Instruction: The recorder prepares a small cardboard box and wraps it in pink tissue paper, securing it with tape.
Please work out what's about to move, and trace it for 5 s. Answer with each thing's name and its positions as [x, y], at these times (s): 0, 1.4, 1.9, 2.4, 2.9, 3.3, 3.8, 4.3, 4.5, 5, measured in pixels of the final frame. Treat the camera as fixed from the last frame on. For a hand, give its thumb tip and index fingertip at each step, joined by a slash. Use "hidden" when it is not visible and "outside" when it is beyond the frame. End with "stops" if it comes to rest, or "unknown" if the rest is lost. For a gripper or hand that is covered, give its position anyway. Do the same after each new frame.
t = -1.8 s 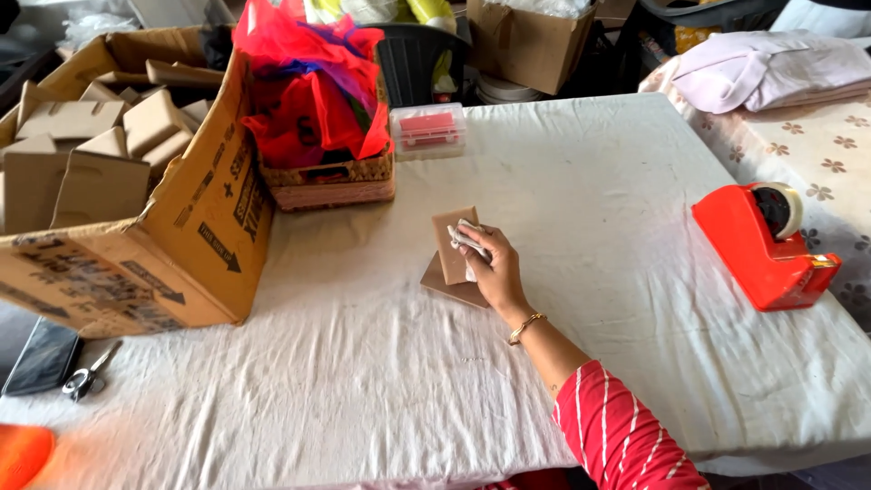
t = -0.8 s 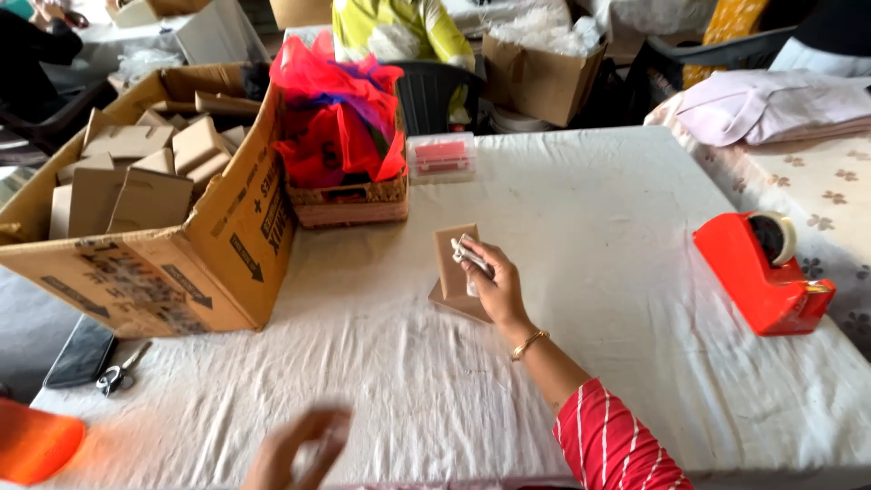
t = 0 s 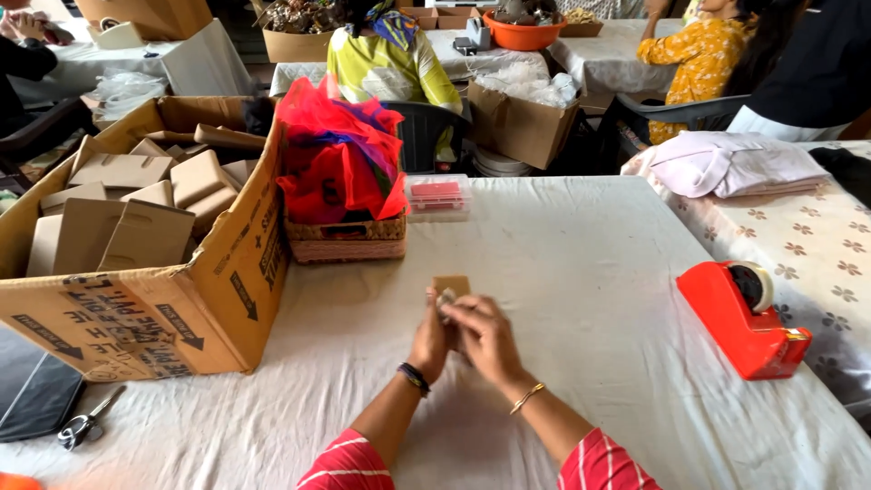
small tan box: [452, 297] [467, 320] [470, 325] [479, 329] [482, 328] [454, 298] [443, 291] [467, 304] [436, 294] [457, 297]
small white cloth: [446, 299] [468, 295] [477, 288] [485, 285] [486, 282] [451, 312] [443, 313] [464, 300] [443, 320] [453, 310]
left hand: [428, 292]/[461, 295] [449, 300]/[474, 296] [454, 302]/[473, 296] [459, 304]/[490, 309] [460, 305]/[482, 300] [423, 295]/[471, 298] [410, 285]/[454, 282] [446, 290]/[485, 312] [403, 285]/[449, 282] [434, 291]/[469, 298]
right hand: [459, 321]/[445, 305] [483, 310]/[476, 295] [488, 308]/[480, 285] [494, 297]/[492, 284] [496, 297]/[491, 282] [461, 337]/[451, 318] [456, 339]/[443, 323] [479, 324]/[465, 310] [464, 341]/[449, 325] [462, 334]/[449, 317]

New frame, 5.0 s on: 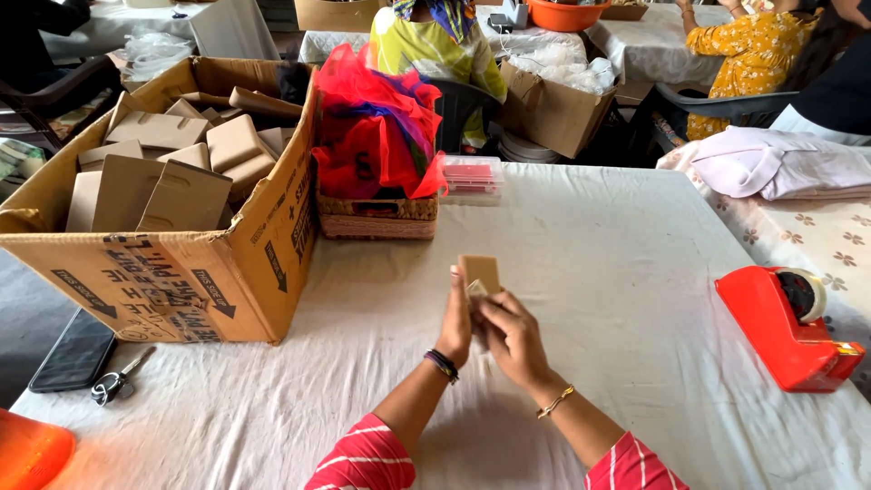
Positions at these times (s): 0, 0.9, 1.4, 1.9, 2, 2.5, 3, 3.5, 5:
small tan box: [479, 282] [487, 280] [471, 275] [492, 296] [470, 284] [505, 319] [502, 317] [491, 294] [512, 321]
small white cloth: [476, 294] [478, 295] [476, 288] [511, 272] [492, 282] [511, 273] [504, 274] [488, 285] [517, 270]
left hand: [456, 274]/[490, 283] [455, 274]/[484, 255] [446, 268]/[470, 249] [468, 278]/[496, 267] [445, 268]/[481, 261] [496, 290]/[514, 292] [484, 282]/[506, 298] [468, 278]/[496, 293] [495, 294]/[512, 295]
right hand: [484, 319]/[472, 301] [484, 316]/[475, 298] [487, 315]/[479, 294] [517, 287]/[511, 272] [502, 298]/[495, 278] [519, 284]/[518, 267] [513, 286]/[510, 269] [503, 302]/[494, 281] [527, 280]/[524, 264]

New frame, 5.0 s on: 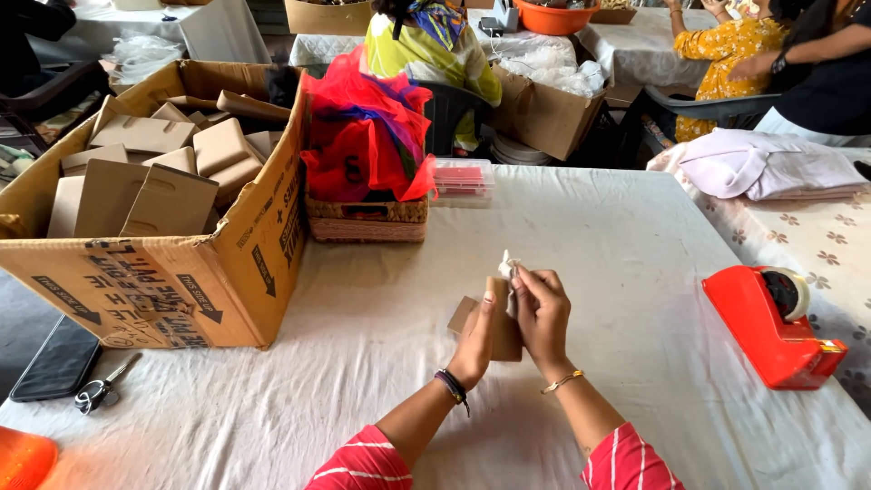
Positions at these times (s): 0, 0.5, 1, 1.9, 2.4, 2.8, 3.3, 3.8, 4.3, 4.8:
small tan box: [504, 321] [479, 304] [457, 272] [494, 308] [482, 294] [474, 276] [503, 313] [498, 290] [457, 275] [457, 275]
small white cloth: [508, 271] [479, 295] [471, 306] [505, 286] [496, 290] [472, 308] [504, 273] [488, 289] [461, 299] [467, 288]
left hand: [486, 295]/[503, 295] [468, 285]/[470, 269] [448, 265]/[438, 254] [486, 285]/[472, 268] [479, 279]/[465, 263] [466, 273]/[464, 252] [507, 303]/[517, 281] [472, 283]/[506, 283] [438, 267]/[461, 255] [437, 265]/[448, 247]
right hand: [518, 281]/[515, 265] [489, 298]/[487, 276] [480, 308]/[474, 289] [516, 281]/[510, 264] [507, 287]/[501, 274] [482, 313]/[473, 294] [515, 284]/[512, 264] [500, 302]/[491, 277] [466, 323]/[456, 299] [474, 311]/[467, 292]

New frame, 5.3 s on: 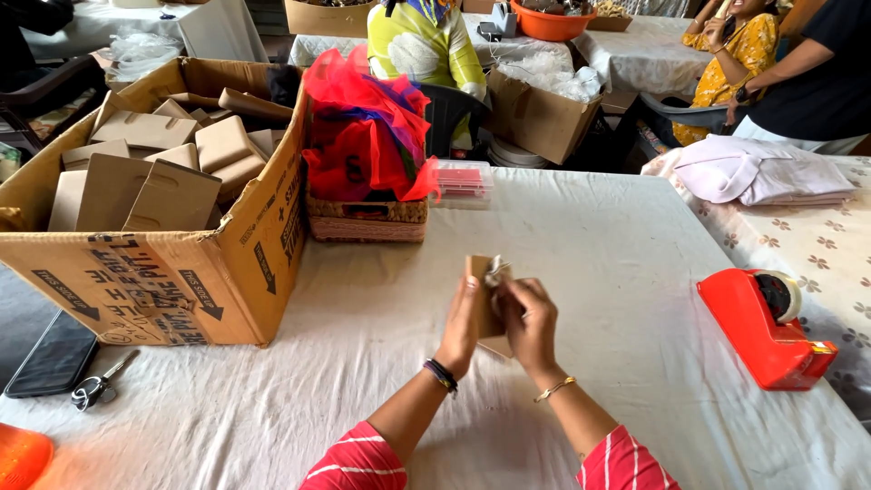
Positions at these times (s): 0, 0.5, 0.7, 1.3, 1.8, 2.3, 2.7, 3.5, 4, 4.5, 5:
small tan box: [485, 295] [495, 307] [463, 277] [465, 274] [501, 306] [511, 321] [457, 273] [472, 272] [464, 274] [471, 275] [496, 311]
small white cloth: [497, 272] [498, 272] [475, 283] [482, 295] [508, 276] [508, 278] [466, 292] [469, 298] [464, 305] [471, 299] [502, 280]
left hand: [470, 279]/[483, 263] [483, 285]/[495, 268] [447, 270]/[454, 256] [461, 274]/[443, 252] [489, 290]/[481, 271] [511, 300]/[512, 284] [440, 270]/[461, 260] [449, 270]/[481, 267] [441, 268]/[478, 269] [453, 272]/[479, 268] [483, 289]/[501, 279]
right hand: [506, 293]/[499, 274] [513, 288]/[507, 268] [484, 307]/[479, 284] [492, 296]/[482, 287] [522, 281]/[513, 267] [519, 287]/[513, 266] [480, 316]/[466, 298] [464, 321]/[465, 305] [471, 324]/[464, 308] [483, 314]/[471, 295] [519, 293]/[511, 268]

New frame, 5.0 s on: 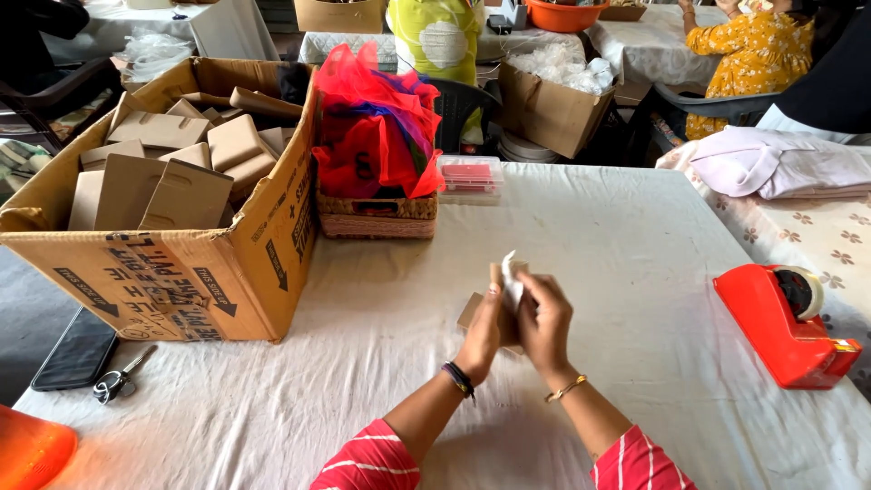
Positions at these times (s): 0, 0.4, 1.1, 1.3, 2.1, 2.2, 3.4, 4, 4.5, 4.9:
small tan box: [505, 308] [500, 297] [504, 308] [500, 299] [465, 273] [477, 279] [483, 278] [461, 269] [496, 308] [496, 300]
small white cloth: [512, 276] [514, 268] [510, 274] [499, 274] [465, 300] [481, 286] [477, 301] [468, 291] [493, 272] [504, 276]
left hand: [492, 285]/[511, 276] [480, 280]/[503, 276] [473, 277]/[506, 283] [479, 275]/[510, 273] [431, 260]/[480, 266] [452, 266]/[490, 270] [452, 274]/[497, 286] [426, 261]/[475, 261] [479, 282]/[512, 279] [474, 279]/[495, 276]
right hand: [529, 290]/[521, 265] [519, 293]/[513, 272] [519, 292]/[510, 274] [517, 296]/[508, 274] [480, 319]/[467, 302] [496, 308]/[484, 288] [484, 319]/[472, 300] [480, 314]/[474, 291] [505, 291]/[502, 274] [512, 293]/[506, 277]

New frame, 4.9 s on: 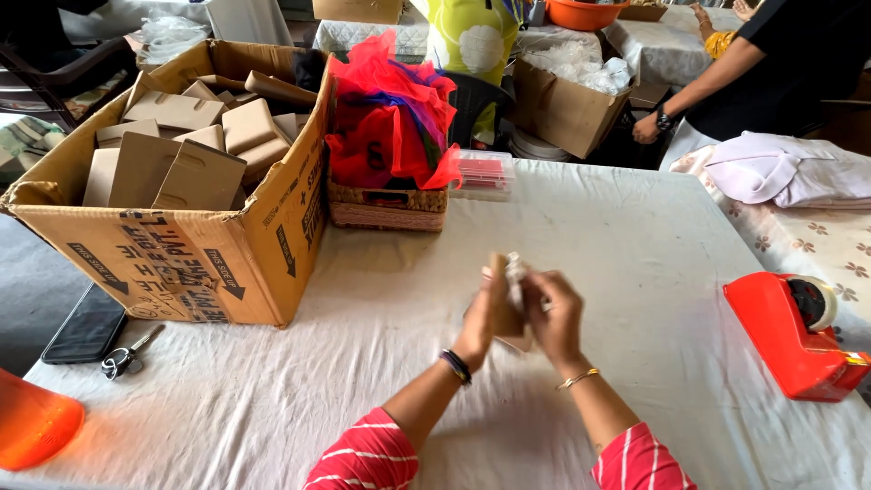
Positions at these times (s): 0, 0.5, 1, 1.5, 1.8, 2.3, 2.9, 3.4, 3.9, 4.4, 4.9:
small tan box: [505, 297] [478, 271] [494, 280] [520, 308] [491, 274] [493, 275] [523, 279] [488, 286] [481, 276] [494, 283] [517, 311]
small white cloth: [514, 274] [478, 301] [494, 286] [533, 272] [481, 294] [491, 283] [500, 283] [502, 286] [482, 300] [493, 285] [525, 270]
left hand: [484, 275]/[504, 274] [444, 261]/[491, 263] [465, 270]/[505, 275] [497, 284]/[521, 283] [449, 266]/[506, 272] [464, 266]/[503, 280] [490, 271]/[527, 289] [463, 264]/[498, 265] [446, 257]/[501, 274] [470, 270]/[503, 279] [500, 281]/[519, 279]
right hand: [521, 291]/[516, 275] [490, 318]/[478, 302] [516, 302]/[504, 285] [547, 284]/[537, 261] [489, 313]/[480, 301] [509, 303]/[498, 285] [516, 306]/[504, 293] [510, 309]/[502, 285] [486, 322]/[482, 309] [513, 304]/[505, 287] [535, 279]/[534, 266]

